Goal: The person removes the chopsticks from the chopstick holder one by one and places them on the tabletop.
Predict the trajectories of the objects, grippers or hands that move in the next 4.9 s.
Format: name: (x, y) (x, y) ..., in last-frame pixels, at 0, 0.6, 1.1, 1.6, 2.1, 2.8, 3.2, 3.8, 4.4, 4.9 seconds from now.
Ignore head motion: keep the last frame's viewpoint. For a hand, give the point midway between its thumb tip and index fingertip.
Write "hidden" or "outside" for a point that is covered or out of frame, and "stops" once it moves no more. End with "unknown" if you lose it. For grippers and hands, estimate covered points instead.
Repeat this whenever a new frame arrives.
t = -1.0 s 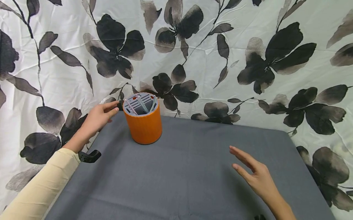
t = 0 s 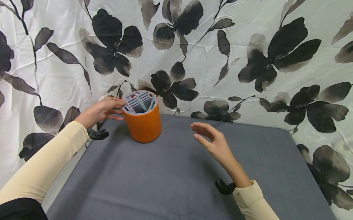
light blue chopstick: hidden (152, 103) (152, 103) (151, 103) (150, 104) (153, 96) (158, 91) (171, 80) (177, 107) (173, 129)
right hand: (197, 131) (173, 116) (157, 107) (154, 107) (154, 107) (158, 94) (165, 83) (180, 69) (186, 94) (180, 117)

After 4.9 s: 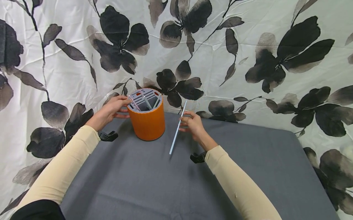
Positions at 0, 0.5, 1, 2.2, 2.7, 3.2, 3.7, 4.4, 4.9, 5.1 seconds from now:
light blue chopstick: (178, 128) (174, 141) (173, 145) (176, 148) stops
pale green chopstick: (156, 103) (156, 103) (156, 103) (156, 103) (156, 103) (156, 103) (155, 101) (159, 92) (168, 87) (174, 86)
right hand: (185, 116) (179, 130) (179, 135) (173, 122) (167, 109) (160, 103) (158, 103) (165, 87) (180, 77) (188, 76)

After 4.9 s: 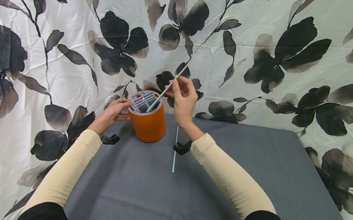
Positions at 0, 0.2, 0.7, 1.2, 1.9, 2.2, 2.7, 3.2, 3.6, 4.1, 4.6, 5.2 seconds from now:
pale green chopstick: (167, 89) (172, 88) (180, 101) (183, 120) (187, 144) (186, 147) (187, 150) stops
right hand: (178, 79) (186, 78) (195, 88) (195, 105) (192, 128) (191, 131) (191, 136) (191, 137) (192, 136) (184, 127) (171, 117) (158, 108)

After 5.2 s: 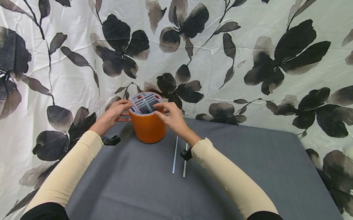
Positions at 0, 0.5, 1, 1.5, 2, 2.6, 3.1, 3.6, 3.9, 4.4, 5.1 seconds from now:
pale green chopstick: (147, 103) (147, 103) (148, 104) (154, 103) (158, 100) (169, 92) (191, 93) (198, 120) (198, 130) (198, 144) (194, 152)
right hand: (158, 110) (152, 108) (154, 108) (157, 104) (160, 97) (175, 85) (198, 86) (207, 106) (206, 115) (204, 128) (200, 137)

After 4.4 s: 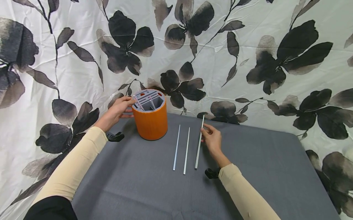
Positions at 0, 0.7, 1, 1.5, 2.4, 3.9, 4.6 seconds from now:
pale green chopstick: (200, 142) (196, 150) stops
light blue chopstick: hidden hidden hidden hidden hidden (154, 104) (159, 97)
right hand: (206, 126) (201, 136) (201, 137) (201, 136) (183, 119) (159, 103) (161, 94)

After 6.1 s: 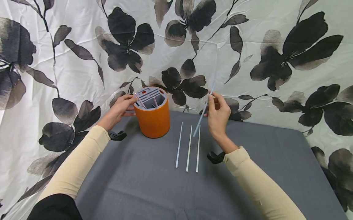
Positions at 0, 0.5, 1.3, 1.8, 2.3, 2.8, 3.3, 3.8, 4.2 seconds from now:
light blue chopstick: (205, 107) (211, 130) (208, 149) stops
right hand: (213, 93) (215, 116) (214, 133) (213, 135) (213, 135) (202, 125) (181, 114) (165, 106) (157, 106)

